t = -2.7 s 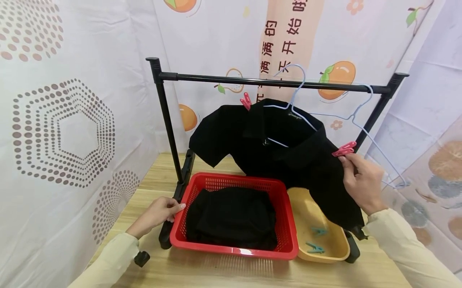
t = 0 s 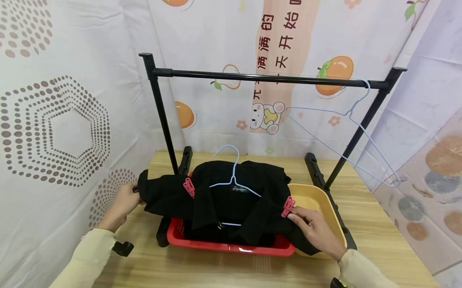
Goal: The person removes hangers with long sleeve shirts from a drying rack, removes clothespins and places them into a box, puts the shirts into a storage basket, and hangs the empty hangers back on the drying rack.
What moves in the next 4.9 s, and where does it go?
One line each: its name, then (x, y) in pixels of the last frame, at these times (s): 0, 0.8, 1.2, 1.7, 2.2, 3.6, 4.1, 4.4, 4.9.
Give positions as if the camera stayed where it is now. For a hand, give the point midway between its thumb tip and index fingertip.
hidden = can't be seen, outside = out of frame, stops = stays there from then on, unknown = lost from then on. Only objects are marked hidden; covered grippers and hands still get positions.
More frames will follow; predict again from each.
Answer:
pink clothespin: (288, 207) (290, 205) (290, 203) (287, 202) (286, 205) (289, 205) (291, 198) (292, 198) (297, 198)
left hand: (143, 193) (167, 197) (170, 209) stops
right hand: (288, 220) (289, 217) (291, 215) (289, 213) (285, 207) (293, 201) (297, 195) (297, 194) (300, 195)

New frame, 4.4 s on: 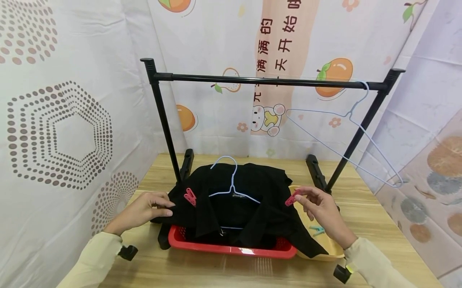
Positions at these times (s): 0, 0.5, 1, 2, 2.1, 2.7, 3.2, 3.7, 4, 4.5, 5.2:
pink clothespin: (292, 199) (297, 200) (305, 201) (317, 204) (317, 205) (316, 206) (313, 209) (311, 215) stops
right hand: (297, 196) (301, 197) (308, 198) (316, 205) (315, 206) (313, 212) (310, 215) (309, 214) (308, 205) (301, 197) (283, 194)

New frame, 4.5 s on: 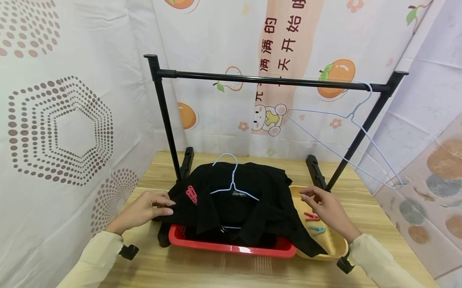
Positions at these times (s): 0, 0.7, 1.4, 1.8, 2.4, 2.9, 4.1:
black collared shirt: (236, 206) (236, 205) (236, 206) (234, 206) (232, 211) (231, 216) (232, 218)
light blue wire hanger: (233, 189) (234, 188) (234, 188) (233, 189) (233, 183) (233, 178) (234, 186)
right hand: (301, 197) (283, 194) (257, 197) (244, 198) (223, 200) (207, 199) (185, 192)

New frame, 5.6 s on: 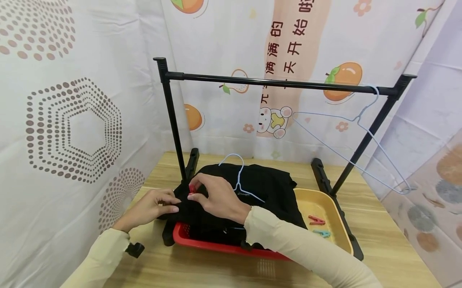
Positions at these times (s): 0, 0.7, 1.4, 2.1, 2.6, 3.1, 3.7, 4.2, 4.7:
black collared shirt: (253, 201) (226, 219) (230, 218) (233, 214) (236, 208) stops
pink clothespin: (193, 190) (205, 192) (217, 200) (233, 200) (243, 202) (250, 204) (263, 208) (276, 205) (288, 203)
right hand: (186, 194) (199, 196) (212, 200) (229, 200) (239, 202) (247, 205) (261, 207) (274, 205) (288, 202)

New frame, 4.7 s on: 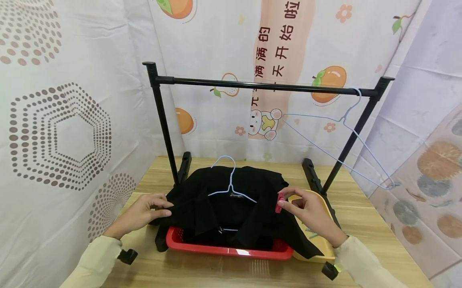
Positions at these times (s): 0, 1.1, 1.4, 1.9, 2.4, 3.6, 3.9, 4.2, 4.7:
pink clothespin: (279, 202) (303, 206) (306, 209) (310, 213) (313, 220) (308, 226) (308, 226) hidden hidden
right hand: (280, 202) (303, 204) (306, 206) (308, 213) (309, 221) (304, 216) (295, 214) (285, 226) (285, 215)

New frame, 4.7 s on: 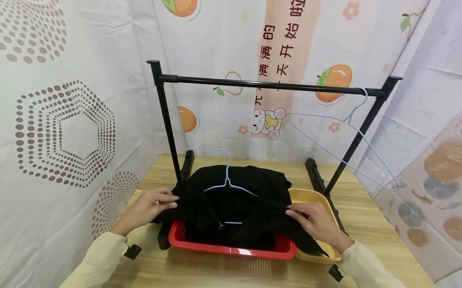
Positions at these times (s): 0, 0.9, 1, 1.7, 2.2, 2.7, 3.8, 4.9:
light blue wire hanger: (227, 185) (215, 188) (215, 188) (204, 188) (198, 185) (200, 185) (204, 182) (204, 180)
left hand: (173, 205) (193, 193) (194, 193) (188, 195) (178, 192) (183, 192) (183, 189) (181, 188)
right hand: (287, 216) (273, 211) (271, 210) (270, 210) (275, 203) (264, 203) unknown

